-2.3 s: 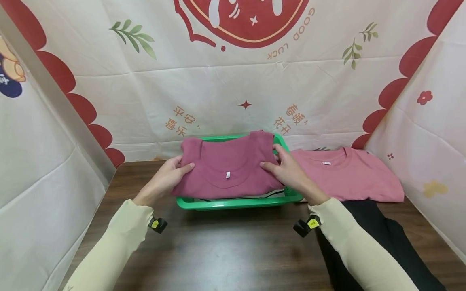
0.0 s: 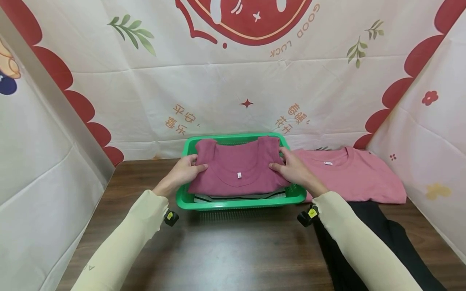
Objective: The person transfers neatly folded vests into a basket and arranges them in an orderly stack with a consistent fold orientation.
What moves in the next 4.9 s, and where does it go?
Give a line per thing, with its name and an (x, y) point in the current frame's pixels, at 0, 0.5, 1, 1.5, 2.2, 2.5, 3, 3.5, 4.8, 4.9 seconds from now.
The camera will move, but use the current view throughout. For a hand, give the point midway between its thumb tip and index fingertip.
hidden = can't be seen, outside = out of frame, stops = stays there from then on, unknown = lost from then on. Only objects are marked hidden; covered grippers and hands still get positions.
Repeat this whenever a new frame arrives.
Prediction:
folded dark pink vest: (239, 169) (238, 170) (238, 170) (238, 170) (237, 174) stops
right hand: (278, 157) (277, 158) (277, 160) (277, 160) (276, 164) stops

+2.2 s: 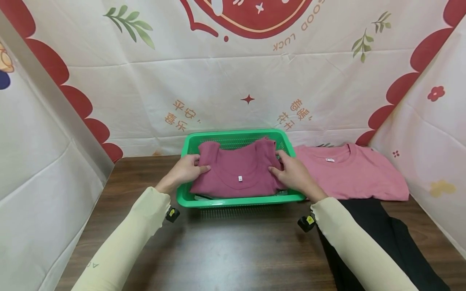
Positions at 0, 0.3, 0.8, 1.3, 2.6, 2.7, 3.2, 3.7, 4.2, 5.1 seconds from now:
left hand: (215, 168) (215, 169) (215, 171) (214, 169) (215, 168) (215, 168) (216, 169) (214, 166) (213, 168) (226, 174)

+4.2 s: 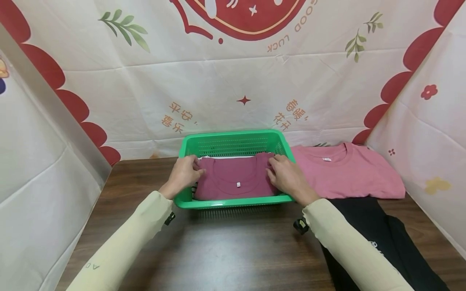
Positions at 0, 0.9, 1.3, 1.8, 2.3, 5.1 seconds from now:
folded black vest with white logo: (376, 240) (376, 240) (376, 240) (376, 240) (376, 240) (370, 249)
left hand: (210, 169) (222, 175) (231, 188) (251, 211) (268, 230) (339, 241)
right hand: (275, 167) (278, 166) (300, 174) (333, 187) (357, 196) unknown

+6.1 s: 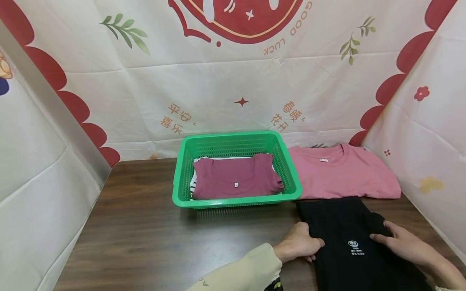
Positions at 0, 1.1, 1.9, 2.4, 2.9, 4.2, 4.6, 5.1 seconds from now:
folded black vest with white logo: (354, 245) (345, 241) (347, 236) (349, 235) (345, 228) (309, 207) (300, 201) (292, 197)
left hand: (325, 241) (321, 224) (326, 226) (330, 228) (325, 215) (277, 184) (270, 180) (263, 179)
right hand: (384, 226) (368, 225) (371, 221) (371, 220) (367, 212) (333, 192) (324, 186) (316, 183)

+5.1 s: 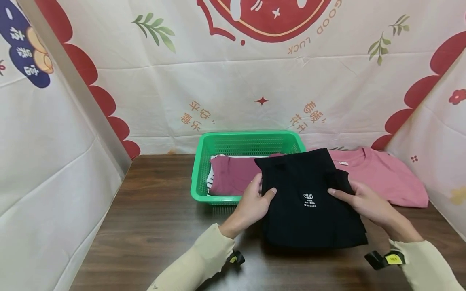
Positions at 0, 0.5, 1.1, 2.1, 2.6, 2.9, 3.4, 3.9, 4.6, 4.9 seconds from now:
folded black vest with white logo: (311, 200) (300, 194) (283, 188) (263, 182) (260, 183) (259, 181) (257, 175) (255, 170) stops
left hand: (282, 180) (271, 175) (254, 171) (240, 169) (238, 169) (237, 164) (233, 159) (231, 153) (228, 158) (232, 156)
right hand: (336, 186) (326, 181) (311, 178) (295, 174) (294, 176) (296, 174) (294, 169) (296, 164) stops

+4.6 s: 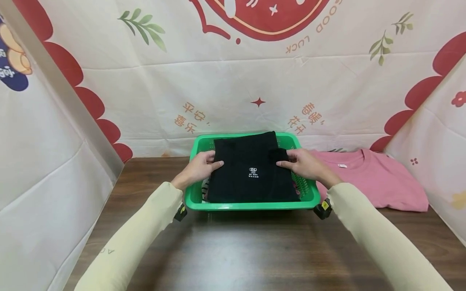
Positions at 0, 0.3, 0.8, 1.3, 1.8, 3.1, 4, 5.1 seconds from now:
left hand: (223, 162) (227, 159) (224, 164) (224, 164) (223, 165) (224, 166) (229, 166) (237, 166)
right hand: (293, 164) (293, 167) (287, 164) (283, 162) (284, 163) (284, 165) (286, 163) (301, 166)

